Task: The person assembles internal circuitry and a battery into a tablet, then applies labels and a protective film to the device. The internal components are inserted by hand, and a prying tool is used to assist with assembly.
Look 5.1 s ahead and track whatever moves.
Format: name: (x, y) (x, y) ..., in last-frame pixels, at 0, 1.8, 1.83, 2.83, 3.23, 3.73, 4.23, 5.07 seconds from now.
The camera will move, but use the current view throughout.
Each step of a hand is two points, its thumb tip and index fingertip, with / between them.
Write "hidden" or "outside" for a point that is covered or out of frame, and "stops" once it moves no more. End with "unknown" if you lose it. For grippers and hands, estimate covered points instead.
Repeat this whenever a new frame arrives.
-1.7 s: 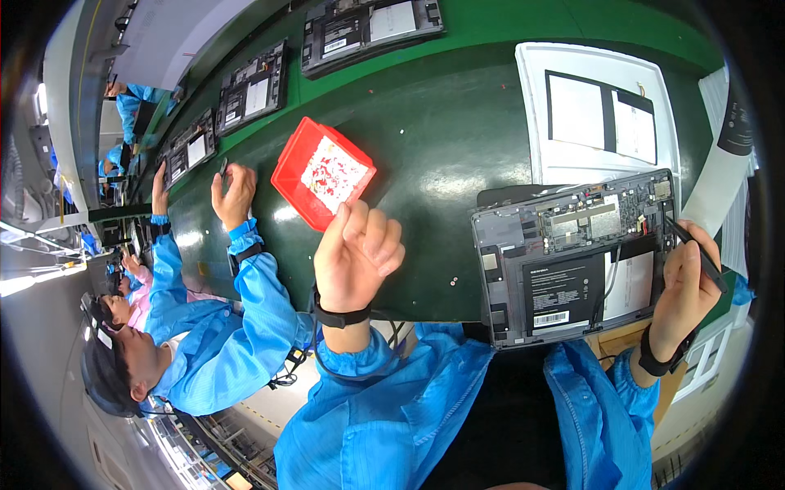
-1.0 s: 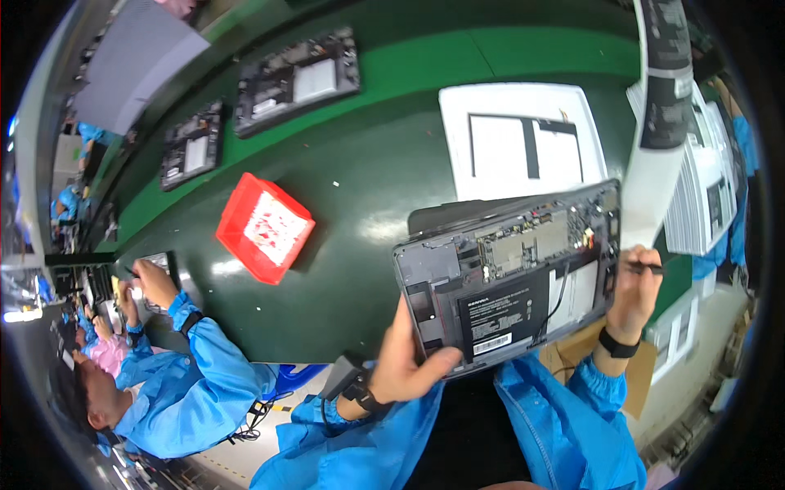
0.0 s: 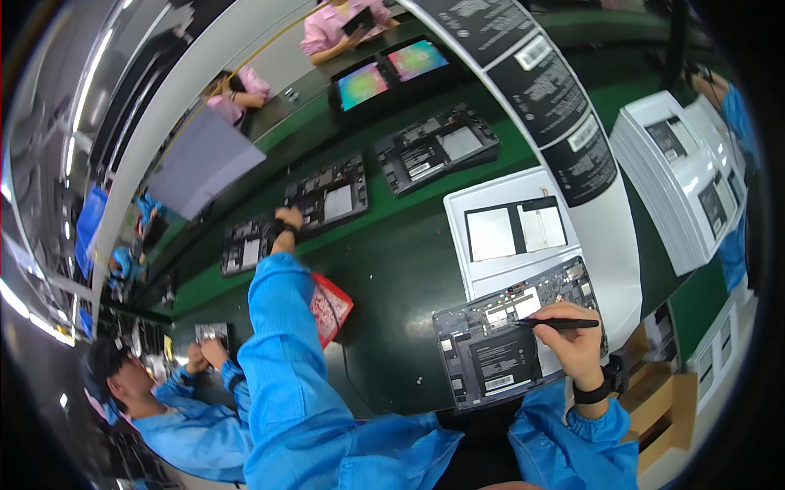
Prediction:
open tablet with battery: (518, 336) (499, 350) (499, 349) (496, 347) (495, 348) (496, 347) (496, 347) (484, 349)
open tablet with battery: (328, 196) (269, 261) stops
black tweezer-style prying tool: (559, 323) (526, 311) (524, 311) (518, 318) (517, 316) (520, 315) (518, 316) (535, 308)
left hand: (286, 208)/(277, 213) (477, 322)/(476, 311) (475, 324)/(474, 312) (465, 326)/(467, 312) (466, 326)/(468, 312) (468, 327)/(469, 313) (466, 325)/(468, 310) (399, 329)/(385, 318)
right hand: (535, 330)/(536, 317) (508, 314)/(509, 296) (504, 317)/(503, 300) (491, 322)/(493, 309) (492, 320)/(495, 307) (496, 317)/(498, 305) (494, 321)/(494, 309) (511, 313)/(513, 302)

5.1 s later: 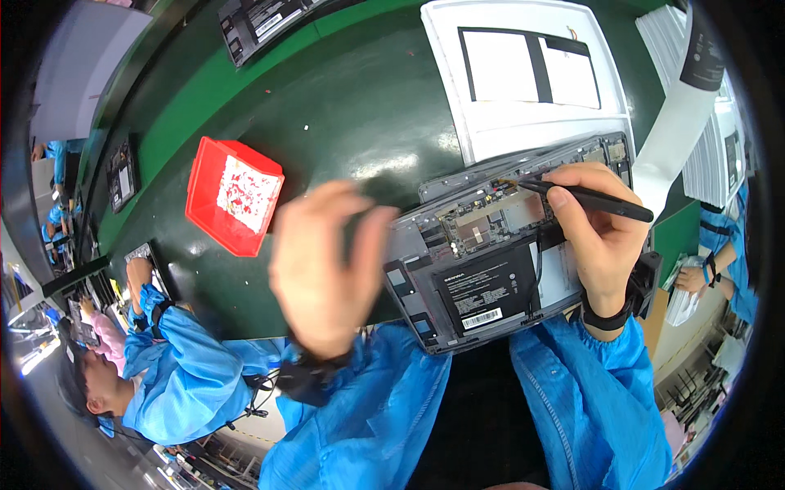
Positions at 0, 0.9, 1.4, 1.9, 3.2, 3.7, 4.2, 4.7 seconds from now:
open tablet with battery: (505, 245) (512, 243) (505, 243) (500, 247) (509, 241) (515, 242) (521, 237) (509, 264)
black tweezer-style prying tool: (587, 200) (579, 191) (575, 188) (576, 185) (558, 198) (554, 198) (571, 186) (640, 208)
left hand: (371, 211)/(347, 197) (484, 202)/(484, 185) (479, 196)/(478, 178) (480, 188)/(472, 176) (474, 220)/(488, 193) (473, 216)/(487, 191) (449, 214)/(451, 182) (410, 293)/(384, 222)
right hand: (550, 197)/(554, 180) (545, 191)/(545, 176) (542, 188)/(541, 170) (541, 184)/(541, 168) (525, 197)/(522, 178) (523, 197)/(523, 178) (537, 183)/(538, 167) (628, 211)/(627, 187)

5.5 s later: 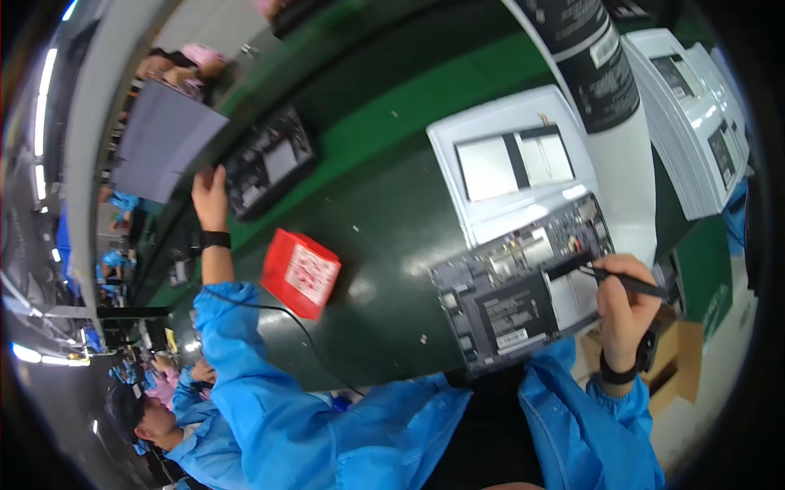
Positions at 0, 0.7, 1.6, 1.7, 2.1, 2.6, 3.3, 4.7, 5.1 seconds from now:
open tablet with battery: (266, 164) (180, 245) stops
black tweezer-style prying tool: (626, 282) (579, 235) (560, 248) (559, 249) (571, 238) (578, 233) (579, 233) (573, 228) (576, 224)
left hand: (221, 176)/(218, 170) (527, 240)/(523, 225) (505, 250)/(509, 233) (506, 250)/(509, 232) (503, 250)/(508, 233) (301, 271)/(291, 261) (512, 243)/(513, 229) (500, 262)/(516, 238) (501, 262)/(517, 234)
right hand: (604, 281)/(606, 263) (557, 234)/(559, 216) (533, 246)/(537, 233) (534, 246)/(536, 234) (546, 241)/(545, 230) (555, 233)/(555, 220) (556, 232)/(553, 223) (547, 229)/(545, 222) (549, 226)/(547, 219)

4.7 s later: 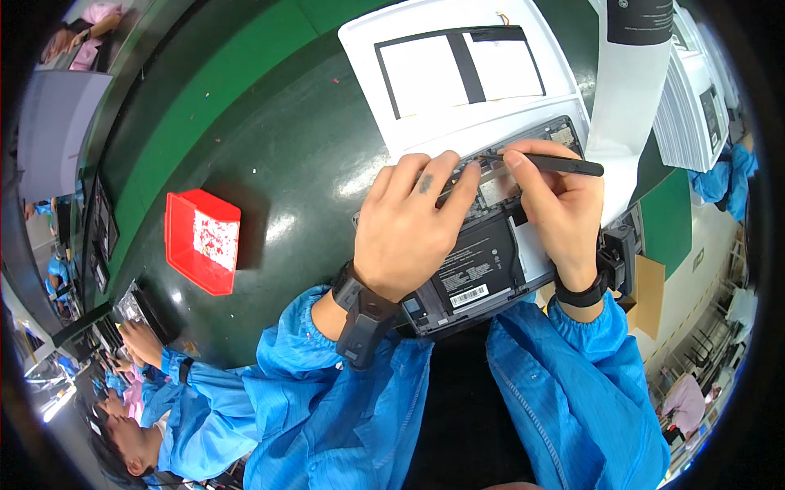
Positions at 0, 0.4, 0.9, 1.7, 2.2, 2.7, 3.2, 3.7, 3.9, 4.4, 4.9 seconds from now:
open tablet with battery: (485, 233) (483, 236) (473, 243) (469, 251) (444, 271) (468, 329) (201, 39) (126, 101) stops
black tweezer-style prying tool: (548, 163) (553, 159) (545, 162) (550, 166) (555, 154) (599, 180) hidden hidden hidden (594, 100) (596, 100)
left hand: (448, 200)/(470, 171) (450, 200)/(472, 166) (454, 202)/(471, 168) (455, 207)/(467, 178) (376, 236)/(354, 201) (407, 255)/(397, 213) (147, 70)/(163, 66) (282, 169)/(260, 149) (267, 214)/(245, 208) (68, 374)/(70, 325) (78, 405)/(56, 344)
right hand: (513, 161)/(510, 151) (516, 158)/(513, 148) (512, 162)/(510, 150) (513, 165)/(509, 155) (527, 149)/(525, 141) (578, 172)/(573, 155) (559, 215)/(541, 178) (606, 133)/(604, 97) (623, 107)/(625, 85) (593, 106)/(589, 90) (593, 105)/(589, 96)

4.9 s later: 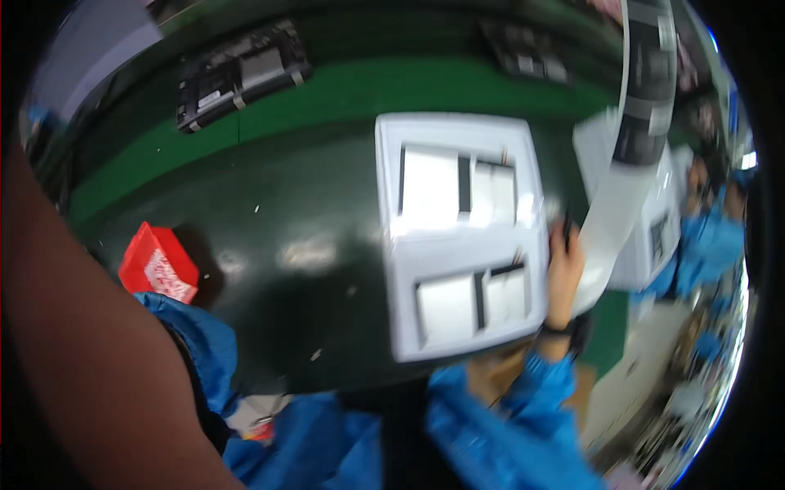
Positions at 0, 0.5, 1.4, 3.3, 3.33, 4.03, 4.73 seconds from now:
open tablet with battery: (525, 51) (525, 51) (491, 59) (413, 317) (411, 317) (418, 331) (399, 332)
black tweezer-style prying tool: (567, 230) (567, 243) (573, 253) (566, 294) (576, 289) (489, 286) (442, 304)
right hand: (564, 234)/(561, 226) (562, 241)/(559, 232) (563, 249)/(562, 238) (587, 284)/(562, 266) (592, 286)/(564, 267) (469, 290)/(475, 267) (411, 308)/(416, 288)

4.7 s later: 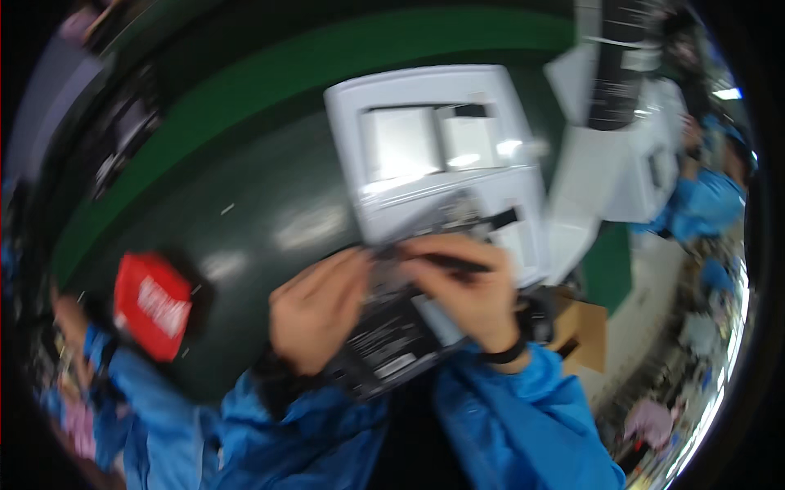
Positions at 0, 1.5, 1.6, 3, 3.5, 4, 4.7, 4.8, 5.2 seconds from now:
open tablet with battery: (405, 300) (388, 308) stops
black tweezer-style prying tool: (444, 261) (448, 251) (448, 251) (449, 243) stops
left hand: (359, 275)/(360, 256) (377, 262)/(371, 249) (377, 263)/(369, 250) (371, 267)/(362, 255) (373, 266)/(362, 253) (371, 262)/(363, 253) (363, 282)/(368, 259) (363, 285)/(368, 260) (369, 284)/(371, 256)
right hand: (412, 271)/(413, 249) (423, 257)/(424, 238) (424, 255)/(425, 236) (423, 248)/(422, 231) unknown

